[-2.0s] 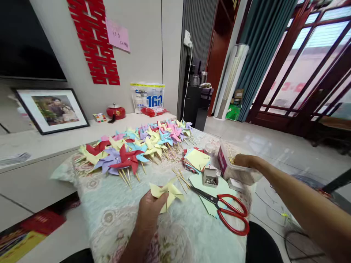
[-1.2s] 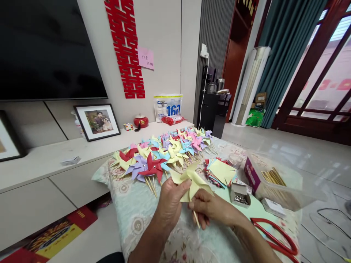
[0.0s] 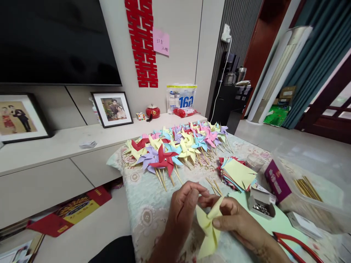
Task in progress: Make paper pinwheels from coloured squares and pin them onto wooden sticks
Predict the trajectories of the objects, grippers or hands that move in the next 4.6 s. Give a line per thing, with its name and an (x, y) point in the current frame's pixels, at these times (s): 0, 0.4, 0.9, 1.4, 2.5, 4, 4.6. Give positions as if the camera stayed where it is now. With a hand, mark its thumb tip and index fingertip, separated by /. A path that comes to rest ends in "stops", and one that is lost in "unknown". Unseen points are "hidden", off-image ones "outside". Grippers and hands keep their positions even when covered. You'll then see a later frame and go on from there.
yellow paper pinwheel: (209, 226) (204, 235) (201, 240) (208, 240) (220, 230) (234, 212) (235, 211)
wooden stick: (202, 202) (201, 202) (195, 197) (190, 215) (200, 193) (213, 205) (214, 207)
left hand: (197, 187)/(207, 194) (185, 178)/(200, 189) (194, 178)/(191, 178) (196, 180)/(196, 184) (207, 188)/(205, 190) (224, 202)/(223, 207) (221, 204)/(223, 210)
right hand: (218, 227)/(207, 207) (208, 237)/(209, 231) (206, 245)/(208, 239) (212, 243)/(211, 237) (221, 229)/(221, 222) (227, 202)/(226, 206) (228, 202)/(230, 204)

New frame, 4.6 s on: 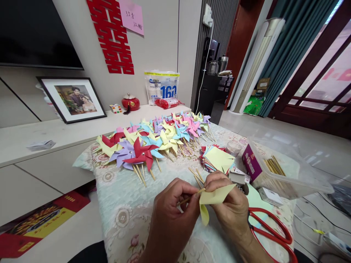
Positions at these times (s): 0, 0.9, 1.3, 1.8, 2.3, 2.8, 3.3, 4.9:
yellow paper pinwheel: (211, 199) (199, 191) (195, 179) (192, 178) (197, 185) (203, 183) (186, 172) (165, 163)
wooden stick: (190, 198) (184, 201) hidden hidden hidden (193, 191) (183, 215) (177, 191)
left hand: (197, 193)/(199, 199) (195, 205)/(203, 198) (195, 196)/(197, 181) (194, 193)/(196, 180) (196, 192)/(198, 186) (196, 193)/(200, 188) (193, 185)/(192, 178) (177, 175)/(173, 174)
right hand: (204, 191)/(205, 193) (205, 184)/(204, 189) (204, 181)/(203, 167) (203, 180)/(198, 173) (209, 181)/(207, 174) (208, 178)/(208, 178) (201, 181)/(196, 180) (181, 210)/(185, 213)

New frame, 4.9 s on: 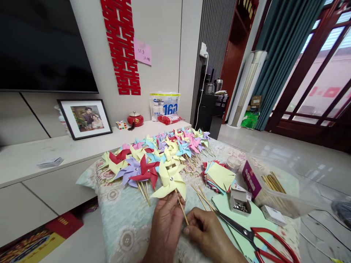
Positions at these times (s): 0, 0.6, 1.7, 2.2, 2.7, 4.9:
yellow paper pinwheel: (171, 180) (207, 130) (205, 137) (198, 134) stops
wooden stick: (182, 209) (211, 147) (211, 149) hidden hidden hidden
left hand: (183, 192)/(179, 191) (188, 200)/(186, 193) unknown
right hand: (186, 230)/(191, 233) (211, 156)/(213, 159) (215, 155)/(217, 153) unknown

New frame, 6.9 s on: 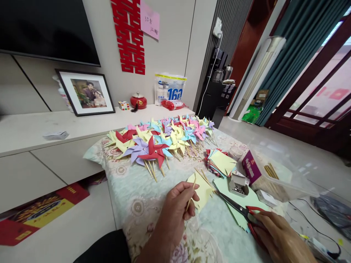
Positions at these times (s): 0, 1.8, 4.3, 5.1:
wooden stick: (190, 197) (192, 194) (194, 190) (194, 205)
red-handled scissors: (246, 213) (236, 212) (224, 218) (224, 223)
left hand: (198, 187)/(197, 190) (196, 193)/(200, 195) (197, 193)/(195, 199) (209, 210)/(205, 210)
right hand: (256, 226)/(250, 217) (225, 232)/(230, 228) (226, 243)/(222, 233) (230, 256)/(229, 250)

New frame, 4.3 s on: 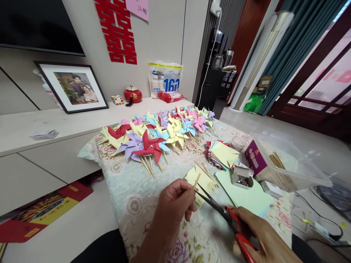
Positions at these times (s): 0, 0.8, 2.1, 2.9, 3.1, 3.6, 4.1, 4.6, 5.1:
wooden stick: (194, 187) (200, 202) (213, 208) (201, 194) (196, 196) (187, 197) (202, 204) (198, 176) (192, 188)
red-handled scissors: (228, 215) (228, 220) (243, 237) (213, 247) stops
left hand: (197, 190)/(194, 196) (211, 207)/(206, 207) (222, 215)/(217, 223) (191, 183)/(189, 183) (190, 182)/(188, 184) (189, 181)/(187, 182) (186, 176)/(182, 177) (188, 178)/(184, 176) (182, 176)/(179, 175)
right hand: (230, 242)/(226, 230) (235, 257)/(233, 249) outside outside/(225, 249) (225, 210)/(220, 216) (204, 194)/(203, 193) (239, 171)/(236, 176) (259, 127)/(256, 131) (227, 140)/(228, 144)

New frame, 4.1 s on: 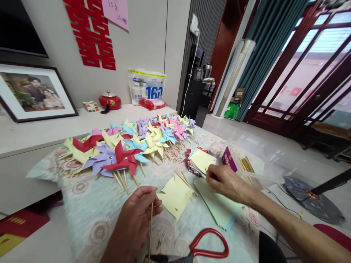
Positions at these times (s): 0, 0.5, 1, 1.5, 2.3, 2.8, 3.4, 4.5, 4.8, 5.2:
wooden stick: (151, 228) (161, 192) (151, 206) (151, 243) (159, 260) stops
yellow paper square with slits: (175, 196) (175, 196) (175, 196) (175, 196) (175, 194) (176, 194) (176, 187) (184, 203) (181, 202) (189, 220)
left hand: (160, 190)/(157, 191) (164, 191)/(160, 189) (157, 189)/(155, 188) (156, 206)/(160, 203) (160, 192)/(160, 195) (161, 191)/(162, 195) (162, 185)/(161, 187) (185, 200)/(186, 192) (181, 198)/(183, 189) (184, 215)/(186, 212)
right hand: (213, 178)/(211, 183) (231, 135)/(230, 138) (203, 148)/(205, 151) (195, 198)/(186, 202) (179, 208)/(181, 215) (187, 203)/(187, 211) (186, 198)/(188, 205) (192, 199)/(186, 185) (195, 190)/(191, 183) (193, 201)/(188, 190)

